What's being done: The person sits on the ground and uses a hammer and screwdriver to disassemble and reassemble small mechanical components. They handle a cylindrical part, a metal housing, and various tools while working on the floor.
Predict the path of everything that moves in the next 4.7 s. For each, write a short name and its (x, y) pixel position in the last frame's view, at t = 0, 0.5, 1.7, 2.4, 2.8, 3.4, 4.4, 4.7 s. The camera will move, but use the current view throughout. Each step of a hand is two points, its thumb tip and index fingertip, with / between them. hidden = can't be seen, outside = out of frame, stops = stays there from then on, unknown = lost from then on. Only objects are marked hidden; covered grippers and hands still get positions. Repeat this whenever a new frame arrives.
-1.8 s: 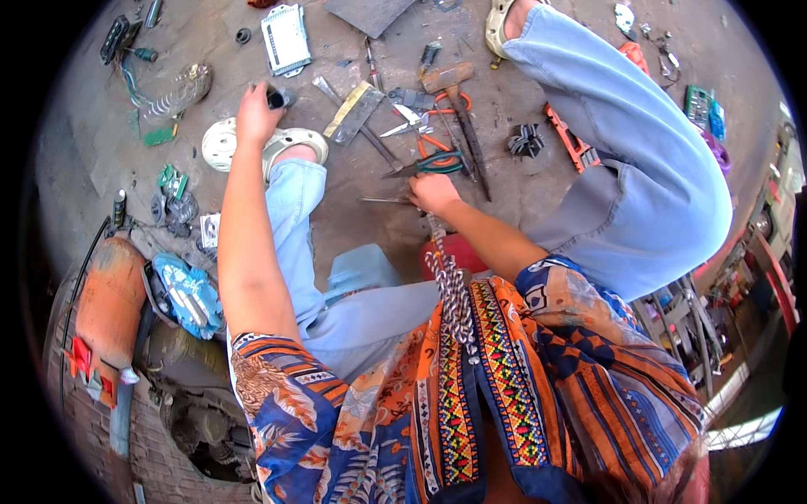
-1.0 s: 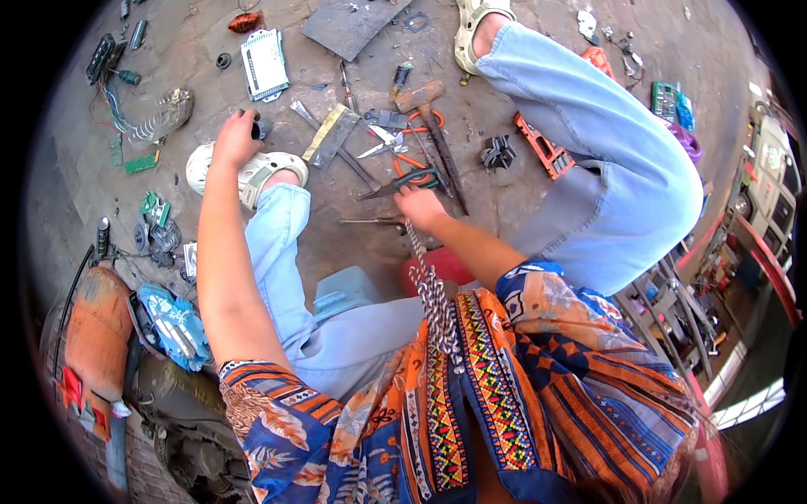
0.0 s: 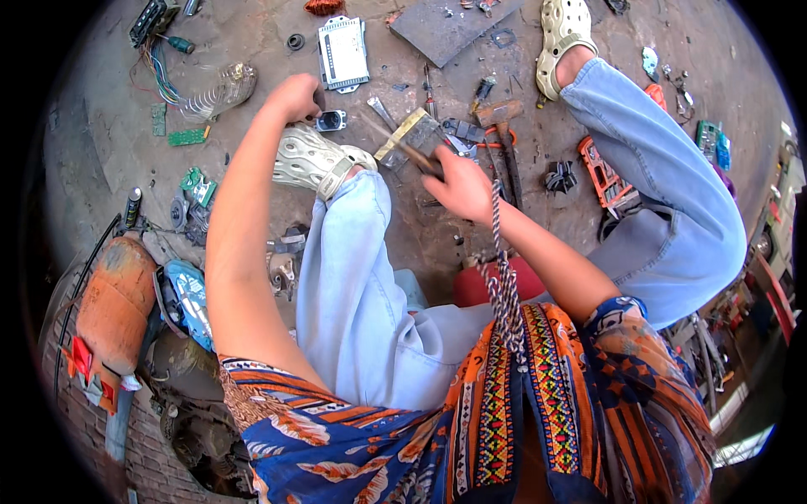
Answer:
hollow metal motor housing: (330, 121) (320, 116) (306, 105) stops
large brown-handled screwdriver: (406, 147) (322, 79) (298, 81) (292, 110) (225, 103) (241, 104) (249, 98) (248, 100)
rusty sledge-style hammer: (506, 140) (506, 140) (506, 140) (506, 140) (506, 140) (506, 140) (511, 133) (445, 102)
left hand: (314, 116)/(318, 107) (300, 115)/(302, 107) (278, 109)/(273, 110) (360, 111)/(320, 81) (282, 90)/(280, 85) (270, 89)/(271, 86) (274, 81)/(278, 86) (287, 82)/(281, 79)
right hand: (427, 179)/(441, 166) (329, 112)/(347, 98) (310, 107)/(326, 96) (330, 88)/(343, 71) (222, 111)/(249, 79) (246, 87)/(255, 75) (512, 135)/(517, 150) (471, 104)/(466, 134)

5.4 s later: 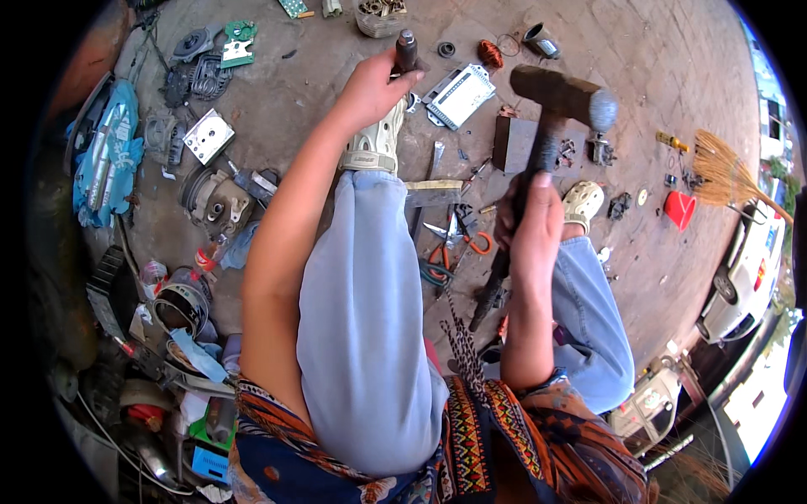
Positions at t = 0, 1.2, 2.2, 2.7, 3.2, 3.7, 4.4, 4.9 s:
large brown-handled screwdriver: (406, 55) (434, 84) (386, 62) (384, 67) (382, 77) (400, 90) (422, 96) (361, 79)
rusty sledge-style hammer: (546, 145) (550, 136) (571, 177) (564, 168) (560, 160) (555, 152) (582, 192) (487, 205)
left hand: (421, 75)/(414, 65) (437, 102)/(431, 88) (403, 71)/(399, 65) (408, 76)/(396, 70) (407, 82)/(393, 77) (418, 91)/(409, 86) (429, 100)/(424, 84) (383, 75)/(375, 69)
right hand: (543, 173)/(512, 198) (546, 184)/(515, 208) (571, 205)/(531, 221) (563, 195)/(527, 217) unknown

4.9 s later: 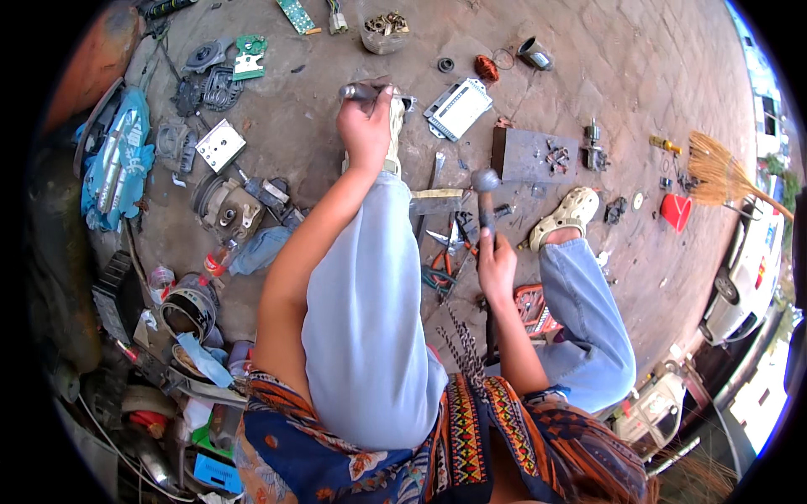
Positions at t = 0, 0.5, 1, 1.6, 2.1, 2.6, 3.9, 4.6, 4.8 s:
hollow metal motor housing: (407, 103) (407, 103) (407, 103) (403, 110) (568, 292) (542, 477) (495, 462) (496, 457) (495, 453)
large brown-handled screwdriver: (369, 93) (401, 97) (462, 197) (504, 208) stops
rusty sledge-style hammer: (487, 212) (457, 236) stops
left hand: (390, 90)/(383, 85) (425, 106)/(414, 107) (421, 180)/(414, 160) (400, 108)/(395, 88) (536, 283)/(576, 262) (513, 474)/(583, 455) (475, 453)/(508, 458) (483, 457)/(495, 438) (483, 453)/(495, 433)
right hand: (484, 229)/(487, 249) (467, 224)/(484, 207) (467, 195)/(473, 192) (459, 390)/(461, 349) (563, 432)/(599, 411) (500, 457)/(540, 445) (462, 431)/(500, 433) (465, 443)/(494, 426) (464, 442)/(493, 424)

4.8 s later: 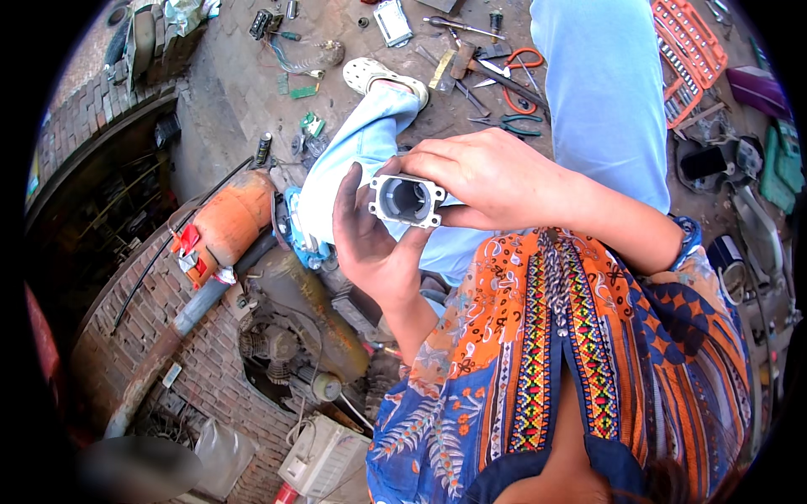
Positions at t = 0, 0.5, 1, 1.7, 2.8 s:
hollow metal motor housing: (407, 200) (407, 187) (421, 166) (416, 168) outside
left hand: (442, 219)/(349, 169) (440, 206)/(355, 161) (418, 190)/(368, 151) (415, 184)/(370, 146) (295, 69)/(290, 30)
right hand: (435, 215)/(408, 170) (433, 223)/(421, 178) (437, 205)/(420, 169) (438, 198)/(410, 148) outside

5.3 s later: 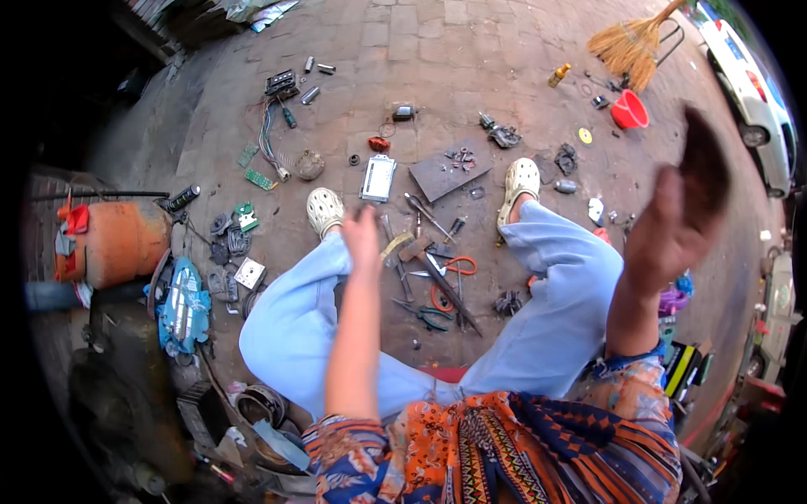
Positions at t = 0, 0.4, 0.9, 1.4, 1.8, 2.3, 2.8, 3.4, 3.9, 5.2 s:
large brown-handled screwdriver: (426, 214) (426, 214) (426, 214) (410, 211) (426, 188) hidden hidden hidden (410, 196) (410, 196)
motor rotor with worm shaft: (417, 227) (415, 229) (406, 228) (402, 218) (398, 205) (483, 178) (466, 189) (476, 189) (422, 178) (345, 169)
left hand: (367, 204)/(367, 198) (417, 236)/(406, 235) (413, 237)/(401, 233) (407, 228)/(392, 227) (387, 199)/(399, 202) (444, 202)/(459, 184) (452, 211)/(438, 174) (457, 215)/(435, 176) (406, 165)/(419, 165) (306, 178)/(325, 168)
right hand: (669, 183)/(704, 138) (526, 259)/(521, 234) (506, 257)/(501, 230) (489, 254)/(489, 233) (473, 224)/(475, 207) (493, 169)/(478, 157) (493, 177)/(482, 158) (493, 186)/(474, 170) (471, 176)/(465, 171) (432, 275)/(430, 277)

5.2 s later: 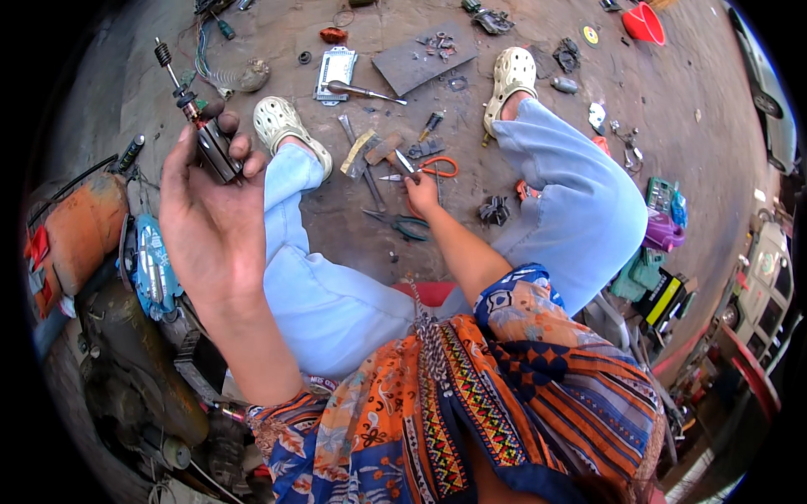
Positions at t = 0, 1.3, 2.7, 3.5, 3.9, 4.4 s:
motor rotor with worm shaft: (202, 129) (221, 107) (285, 90) (367, 134) (235, 135) (224, 140)
yellow and black screwdriver: hidden (461, 136) (452, 119) (361, 154) (294, 156) (262, 162)
left hand: (181, 141)/(210, 112) (201, 129)/(225, 109) (281, 119)/(321, 57) (351, 134)/(385, 108) (211, 146)/(237, 112) (207, 159)/(229, 119)
right hand: (405, 177)/(404, 179) (445, 142)/(452, 149) (487, 149)/(456, 135) (385, 162)/(368, 158) (441, 132)/(454, 134) (445, 131)/(462, 130)

